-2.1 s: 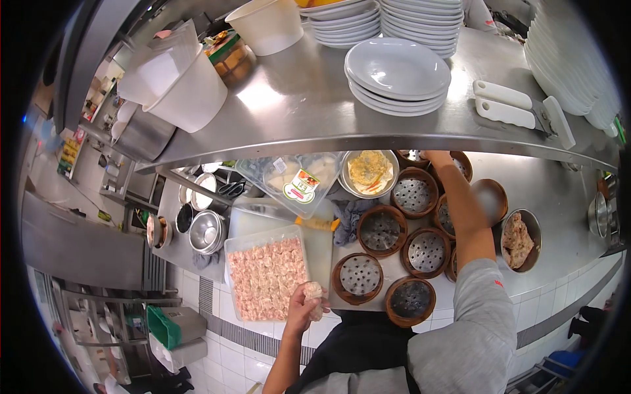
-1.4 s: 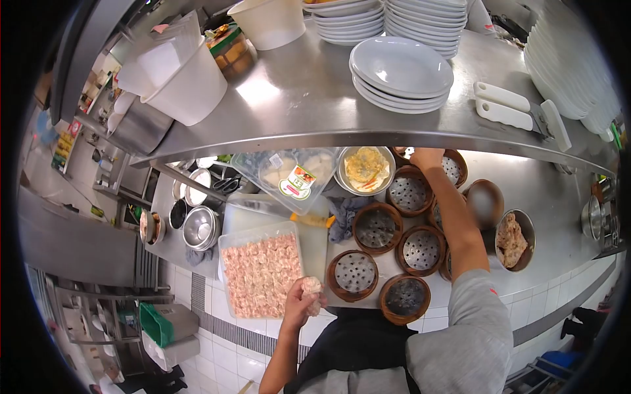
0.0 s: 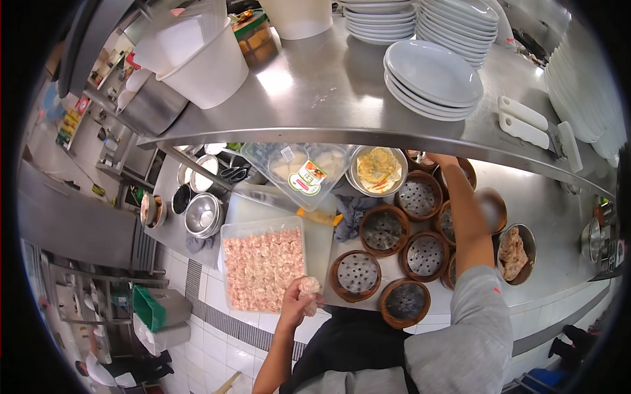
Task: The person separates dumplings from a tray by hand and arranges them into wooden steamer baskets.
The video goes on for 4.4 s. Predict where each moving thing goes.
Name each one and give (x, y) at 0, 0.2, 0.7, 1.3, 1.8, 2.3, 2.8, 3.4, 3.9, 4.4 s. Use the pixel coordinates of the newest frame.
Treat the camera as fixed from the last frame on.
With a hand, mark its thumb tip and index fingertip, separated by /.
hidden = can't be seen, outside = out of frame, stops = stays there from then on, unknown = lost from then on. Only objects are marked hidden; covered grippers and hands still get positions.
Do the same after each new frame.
pink raw dumpling: hidden hidden hidden hidden hidden (368, 259) (457, 185) (456, 168) stops
pink raw dumpling: hidden hidden hidden hidden hidden hidden hidden hidden (449, 206) (467, 177)
left hand: (313, 292)/(311, 279) (314, 292)/(312, 279) (315, 291)/(313, 278) (313, 291)/(311, 277) (318, 288)/(316, 274) (361, 266)/(359, 251) (354, 264)/(350, 244) (386, 261)/(379, 228) (384, 244)/(381, 228) (374, 259)/(371, 232)
right hand: (427, 141)/(427, 137) (432, 141)/(433, 136) (432, 147)/(433, 141) (419, 146)/(420, 141) (414, 149)/(415, 141) (369, 269)/(361, 248) (453, 183)/(460, 173) (409, 255)/(400, 231) (442, 208)/(446, 195) (462, 177)/(468, 167)

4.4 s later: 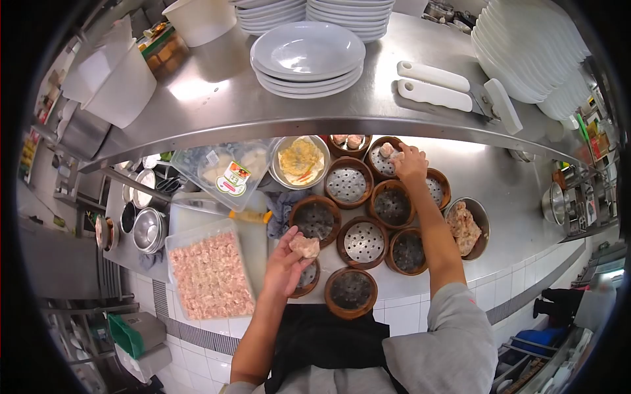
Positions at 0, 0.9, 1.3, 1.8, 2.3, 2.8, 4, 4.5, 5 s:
pink raw dumpling: (397, 157) (388, 168) (393, 162) (398, 156) hidden hidden hidden (398, 155) (398, 155)
pink raw dumpling: hidden (377, 232) (379, 157) stops
pink raw dumpling: hidden (314, 269) (307, 276) (324, 270) (325, 272) (327, 268) (394, 160) (393, 167) (393, 167)
left hand: (302, 253)/(296, 226) (303, 261)/(313, 248) (311, 276)/(304, 255) (331, 269)/(318, 250) (332, 271)/(318, 252) (333, 269)/(319, 249) (259, 286)/(237, 266) (198, 269)/(185, 255) (216, 245)/(214, 231)
right hand: (394, 158)/(400, 147) (371, 228)/(372, 217) (379, 155)/(380, 147) (403, 163)/(398, 147) (391, 149)/(385, 137) (385, 162)/(382, 151) (387, 163)/(392, 154) (293, 231)/(289, 213) (220, 254)/(218, 228)

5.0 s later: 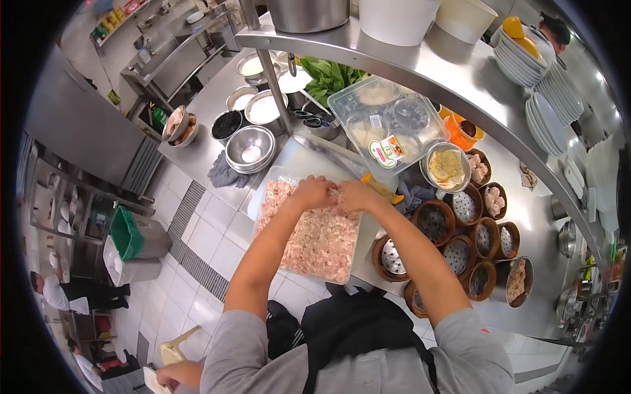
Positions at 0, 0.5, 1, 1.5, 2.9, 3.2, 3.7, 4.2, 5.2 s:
pink raw dumpling: hidden hidden hidden hidden hidden (464, 226) (471, 203) stops
pink raw dumpling: hidden hidden hidden hidden hidden hidden (439, 243) (456, 240) (461, 203)
left hand: (334, 200)/(333, 186) (341, 206)/(335, 189) (332, 169)/(331, 173) (331, 157)/(342, 161) (446, 248)/(439, 235) (462, 251)/(456, 230) (453, 244)/(446, 227) (459, 233)/(457, 224) (450, 251)/(444, 226)
right hand: (334, 211)/(339, 186) (338, 211)/(342, 192) (339, 182)/(338, 174) (350, 193)/(358, 169) (460, 235)/(462, 218) (466, 232)/(465, 219) (472, 208)/(479, 195) (472, 246)/(468, 229) (467, 222)/(471, 209)

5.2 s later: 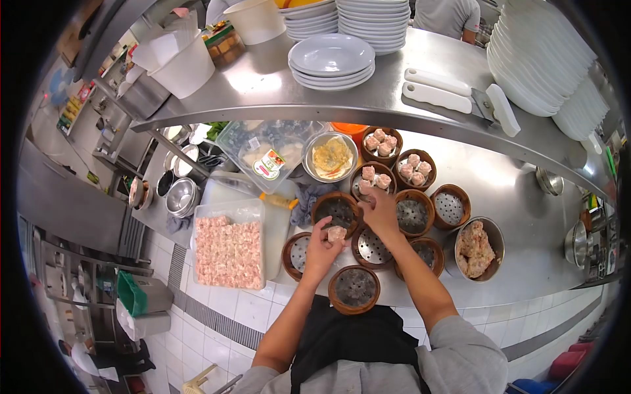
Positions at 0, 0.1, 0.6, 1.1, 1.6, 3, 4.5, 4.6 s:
pink raw dumpling: (336, 234) (340, 228) (375, 190) (374, 185) (377, 194) stops
pink raw dumpling: hidden hidden hidden hidden hidden hidden (293, 249) (309, 247)
left hand: (343, 240)/(332, 216) (347, 237)/(336, 211) (367, 190)/(367, 175) (360, 188)/(366, 174) (218, 220)/(216, 211) (210, 232)/(208, 215) (273, 250)/(279, 241) (293, 245)/(294, 235)
right hand: (362, 204)/(362, 189) (348, 226)/(351, 209) (374, 193)/(379, 182) (379, 186)/(379, 179) (249, 239)/(247, 227) (215, 232)/(212, 219) (278, 257)/(280, 240) (296, 256)/(303, 236)

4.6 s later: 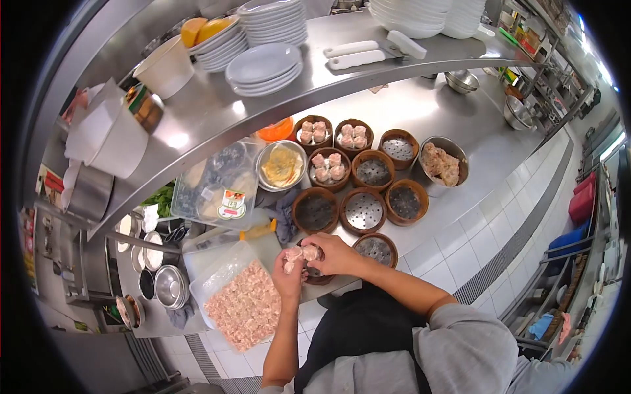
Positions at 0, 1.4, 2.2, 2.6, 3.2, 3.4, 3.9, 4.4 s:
pink raw dumpling: (311, 252) (390, 142) stops
pink raw dumpling: hidden hidden (358, 216) (372, 207) (409, 165) (408, 156) (403, 151) (403, 152)
pink raw dumpling: hidden hidden (346, 207) (357, 199) (382, 165) (385, 161) (394, 149) (393, 150)
left hand: (300, 255)/(293, 247) (377, 204)/(364, 187) (356, 209)/(344, 192) (366, 195)/(356, 185) (387, 159)/(378, 155) (395, 162)/(380, 150) (400, 150)/(399, 142) (397, 149)/(395, 143)
right hand: (310, 260)/(305, 239) (387, 191)/(380, 176) (400, 144)/(399, 133) (395, 150)/(395, 138) (406, 169)/(404, 156) (409, 157)/(407, 146) (403, 155)/(406, 144) (405, 154)/(407, 143)

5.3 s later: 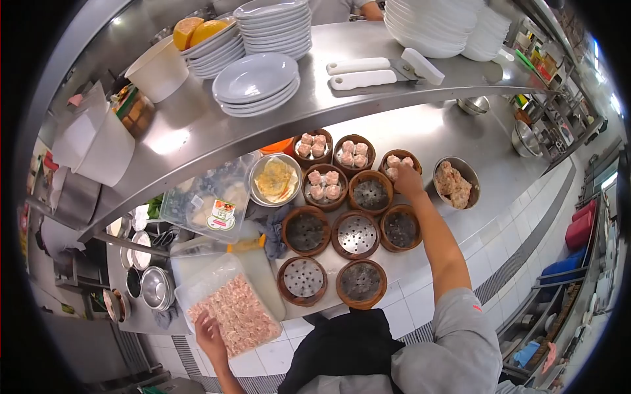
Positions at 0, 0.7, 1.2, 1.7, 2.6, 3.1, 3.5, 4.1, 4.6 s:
left hand: (217, 320)/(207, 309) (219, 332)/(208, 322) (209, 327)/(197, 318) (220, 291)/(216, 288) (221, 285)/(222, 286) (231, 290)/(230, 289) (232, 287)/(229, 284) (221, 270)/(224, 278) (227, 286)/(228, 277)
right hand: (398, 177)/(392, 164) (410, 173)/(407, 166) (322, 243)/(316, 229) (225, 292)/(226, 275) (227, 294)/(235, 280) (237, 300)/(243, 283) (239, 293)/(249, 276) (220, 289)/(237, 277) (250, 287)/(229, 275)

